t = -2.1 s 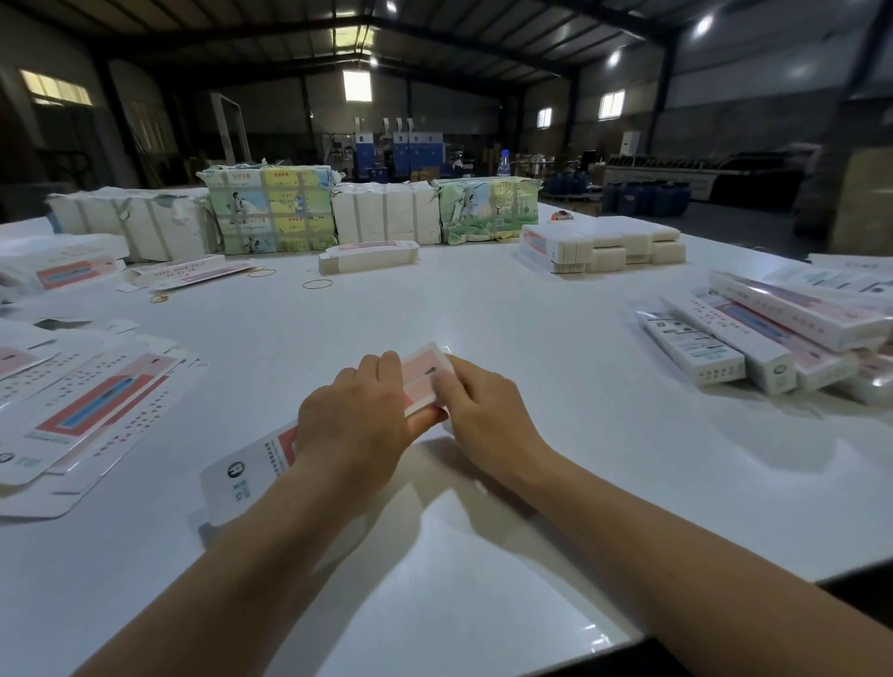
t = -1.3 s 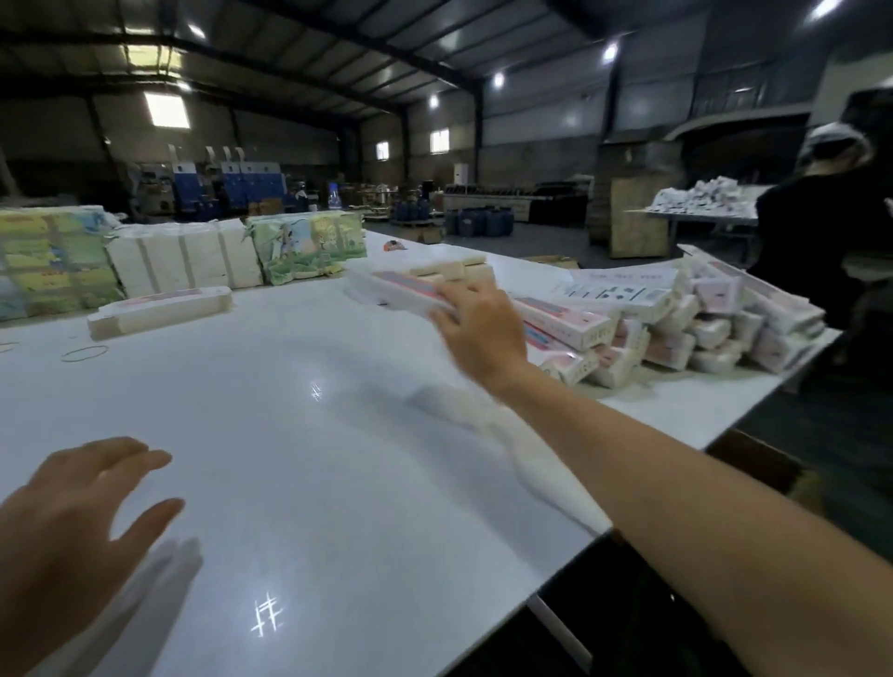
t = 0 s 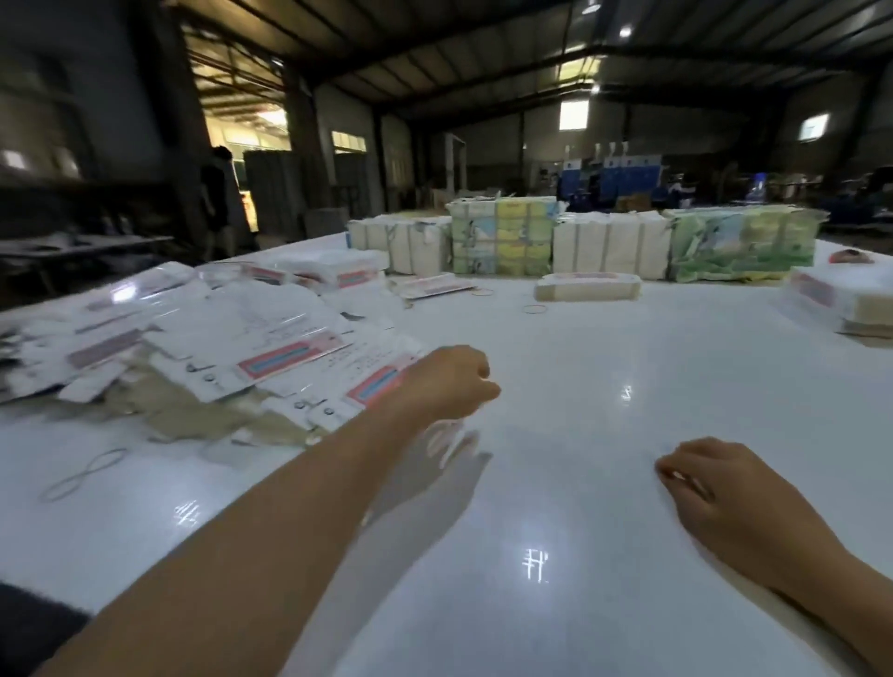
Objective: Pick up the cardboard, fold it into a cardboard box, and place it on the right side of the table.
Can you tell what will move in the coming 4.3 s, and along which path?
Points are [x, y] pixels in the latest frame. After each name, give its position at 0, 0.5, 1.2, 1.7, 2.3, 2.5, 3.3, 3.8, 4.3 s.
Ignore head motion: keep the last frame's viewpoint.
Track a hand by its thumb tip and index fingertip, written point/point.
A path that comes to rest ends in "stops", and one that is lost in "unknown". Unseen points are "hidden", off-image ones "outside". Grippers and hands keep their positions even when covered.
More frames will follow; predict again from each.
white and pink cardboard box: [371, 385] [362, 387] [628, 383] [630, 434] [637, 448] [632, 443] [651, 440] [645, 440] [631, 451]
left hand: [496, 380]/[486, 371] [384, 411]/[369, 395] [576, 393]/[610, 357] [701, 481]/[661, 371] [715, 499]/[669, 414] [712, 469]/[651, 404] [726, 474]/[678, 406] [721, 454]/[669, 401] [713, 467]/[658, 399]
right hand: [671, 475]/[652, 471] [673, 493]/[656, 488] [810, 385]/[739, 405] [722, 423]/[695, 414] [727, 461]/[686, 440] [729, 430]/[688, 430] [756, 430]/[699, 408] [728, 421]/[759, 363] [718, 421]/[707, 409]

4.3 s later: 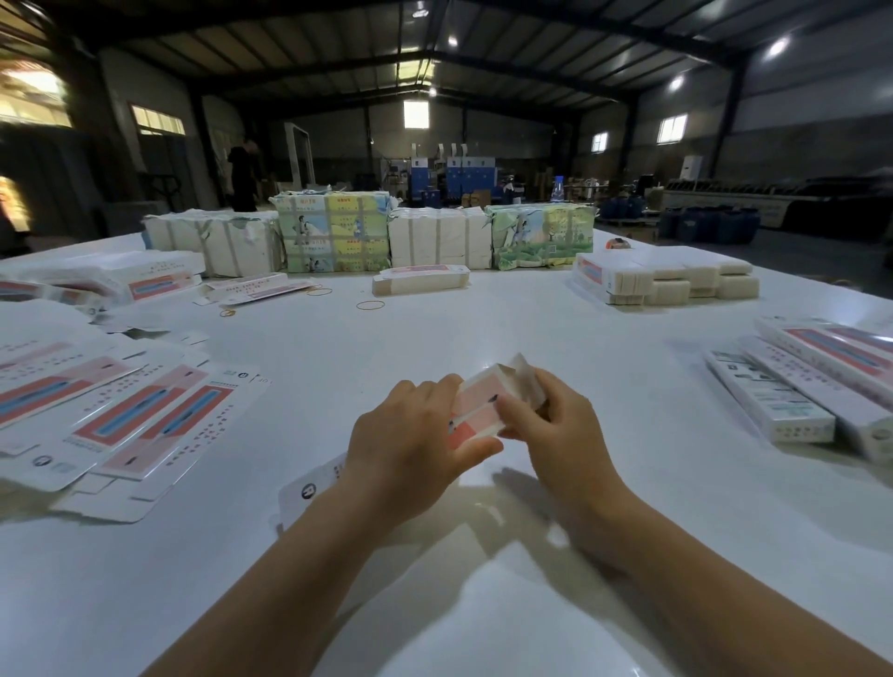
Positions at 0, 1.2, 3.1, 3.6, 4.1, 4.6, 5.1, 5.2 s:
white and pink cardboard box: [426, 433] [413, 446] outside [843, 355] stops
white and pink cardboard box: [31, 392] [31, 392] [31, 392] [31, 392] [31, 392] [15, 393] [454, 368] [457, 389]
left hand: [500, 432]/[460, 378] [477, 469]/[445, 396] [440, 475]/[445, 464] [467, 443]/[467, 448] [209, 382]/[178, 361] [21, 425]/[34, 410] [417, 385]/[444, 356] [426, 407]/[445, 380]
right hand: [504, 390]/[495, 381] [516, 394]/[489, 398] outside [487, 441]/[478, 440] [483, 457]/[474, 454] [452, 433]/[471, 456] [467, 436]/[462, 445] [480, 435]/[467, 428]

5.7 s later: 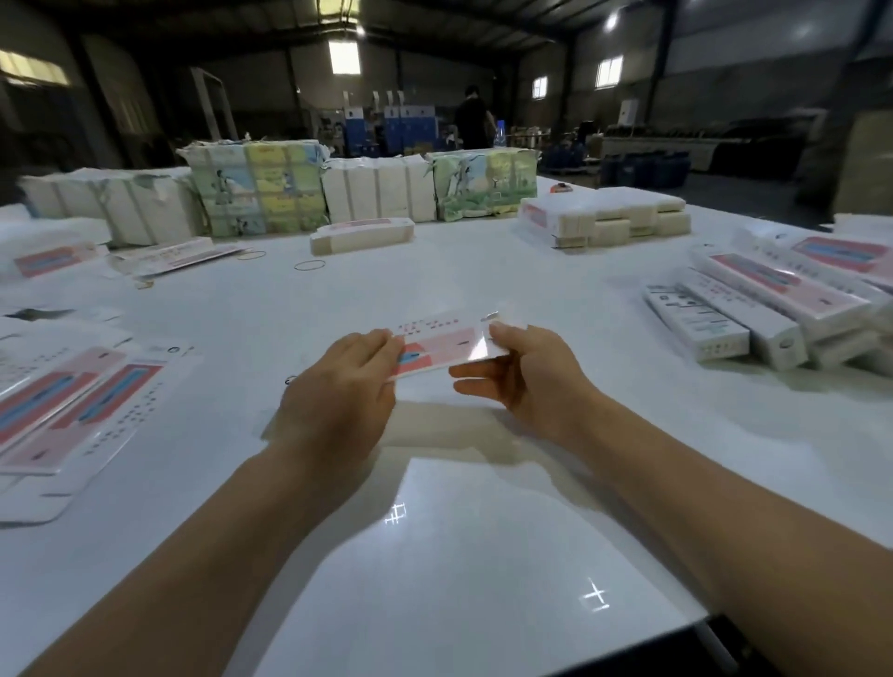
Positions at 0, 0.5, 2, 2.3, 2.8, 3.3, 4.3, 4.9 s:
white and pink cardboard box: [398, 356] [380, 391] [360, 380] [364, 388] [365, 387] [368, 398] [356, 396] [358, 395]
left hand: [385, 381]/[392, 338] [455, 412]/[404, 328] [422, 381]/[380, 340] [429, 398]/[403, 351] [434, 383]/[399, 351] [446, 393]/[402, 350] [426, 411]/[387, 345] [425, 409]/[382, 341]
right hand: [484, 326]/[462, 335] [456, 373]/[431, 351] [454, 350]/[442, 324] [453, 358]/[437, 357] [436, 364]/[444, 292] [456, 343]/[454, 333] [459, 328]/[448, 311] [479, 334]/[441, 316]

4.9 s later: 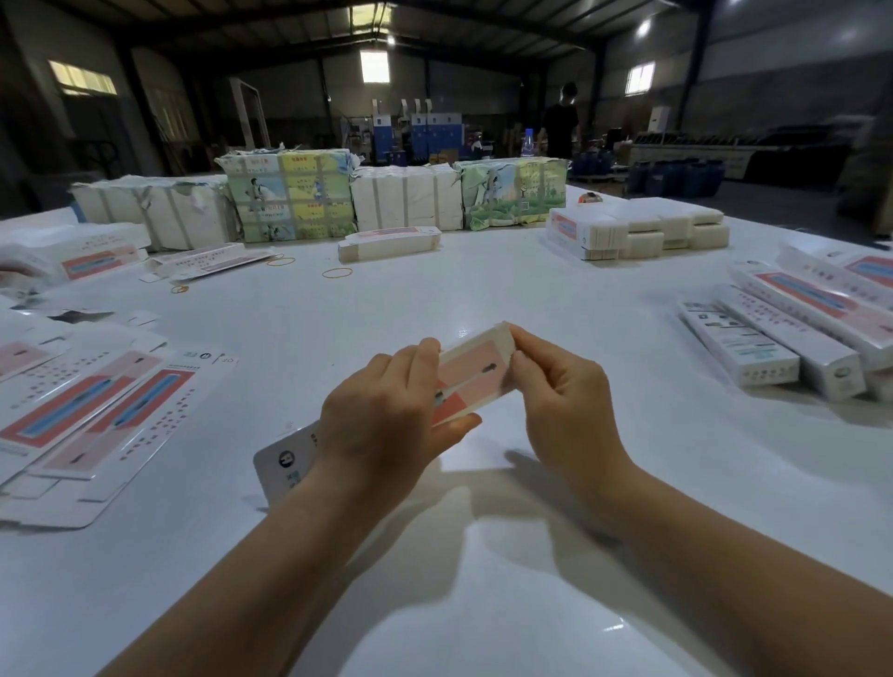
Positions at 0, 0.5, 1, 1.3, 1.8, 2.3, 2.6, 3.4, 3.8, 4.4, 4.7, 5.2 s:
white and pink cardboard box: [395, 409] [391, 419] [391, 413] [367, 414] [453, 355] outside [866, 258] stops
white and pink cardboard box: [17, 356] [17, 356] [17, 356] [17, 356] [17, 356] [17, 356] [17, 356] [17, 356] outside [364, 299] [427, 360] [415, 377]
left hand: [459, 424]/[418, 354] [463, 431]/[416, 369] [472, 429]/[418, 377] [448, 428]/[412, 360] [433, 404]/[414, 341] [438, 429]/[443, 413] [459, 417]/[454, 426] [192, 338]/[190, 322] outside [370, 328]/[399, 272] [410, 404]/[444, 321] [495, 402]/[430, 324]
right hand: [517, 351]/[480, 331] [507, 363]/[479, 364] [500, 356]/[475, 371] [478, 369]/[452, 357] [488, 378]/[476, 325] outside [693, 256]/[680, 235] [450, 405]/[435, 400] [466, 425]/[450, 416] [452, 391]/[436, 390] [531, 302]/[494, 322] [495, 351]/[479, 331]

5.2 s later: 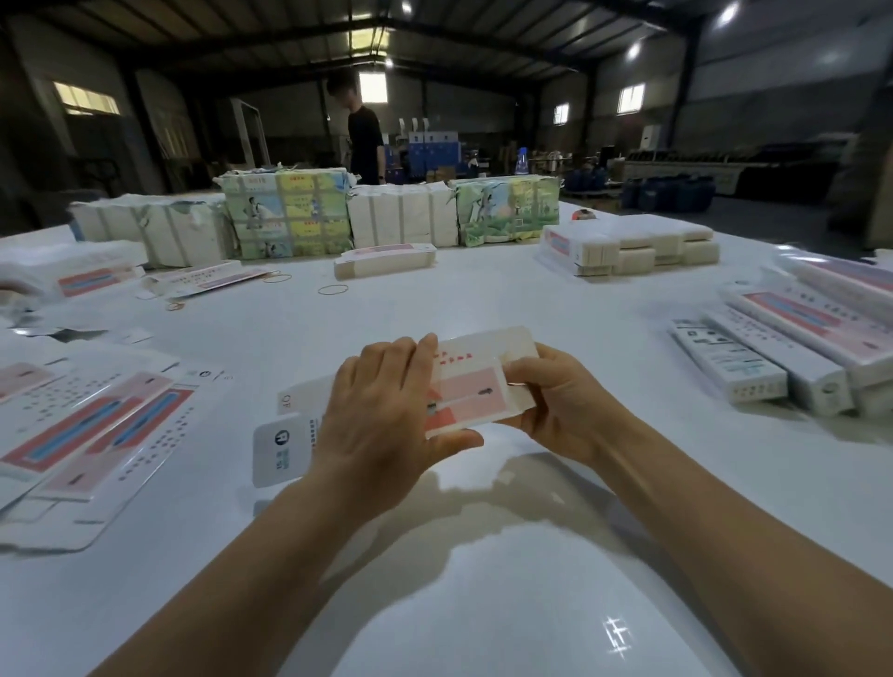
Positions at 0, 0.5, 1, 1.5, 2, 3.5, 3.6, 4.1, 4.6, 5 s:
white and pink cardboard box: [402, 405] [405, 420] [399, 417] [367, 391] [385, 414] [369, 433] [374, 431] [371, 425] [369, 437] [350, 436]
left hand: [487, 425]/[422, 345] [485, 441]/[433, 371] [475, 416]/[436, 369] [444, 384]/[398, 336] [472, 412]/[438, 363] [469, 423]/[414, 355] [464, 427]/[411, 363] [449, 438]/[408, 360] [459, 431]/[409, 369] [454, 427]/[407, 364]
right hand: [487, 373]/[471, 352] [496, 394]/[486, 391] [497, 374]/[481, 379] [499, 352]/[481, 325] [486, 381]/[482, 324] [480, 367]/[466, 355] [492, 351]/[473, 347] [495, 378]/[470, 364] [489, 380]/[469, 395] [462, 411]/[446, 394]

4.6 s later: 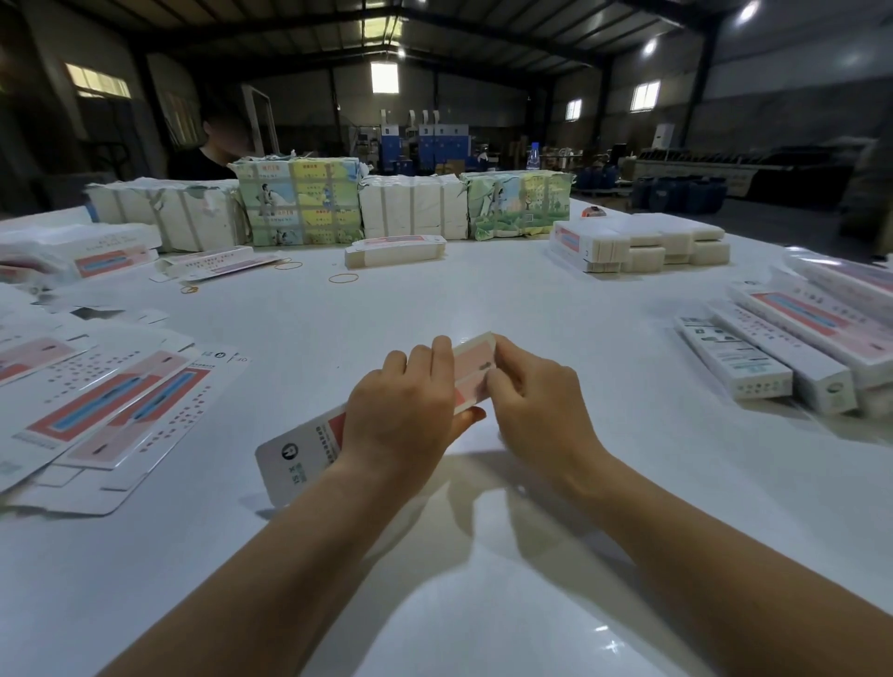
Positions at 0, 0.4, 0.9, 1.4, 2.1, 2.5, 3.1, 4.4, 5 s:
white and pink cardboard box: [384, 416] [365, 414] [499, 311] [883, 295] [817, 319] stops
white and pink cardboard box: [28, 356] [28, 356] [28, 356] [28, 356] [28, 356] [28, 356] hidden [425, 384] [406, 396]
left hand: [467, 417]/[420, 356] [462, 413]/[418, 351] [469, 401]/[457, 341] [503, 423]/[480, 421] [482, 422]/[481, 435] unknown
right hand: [499, 368]/[479, 381] [471, 398]/[456, 380] [504, 350]/[523, 298] [863, 329]/[885, 311] [486, 404]/[475, 405] unknown

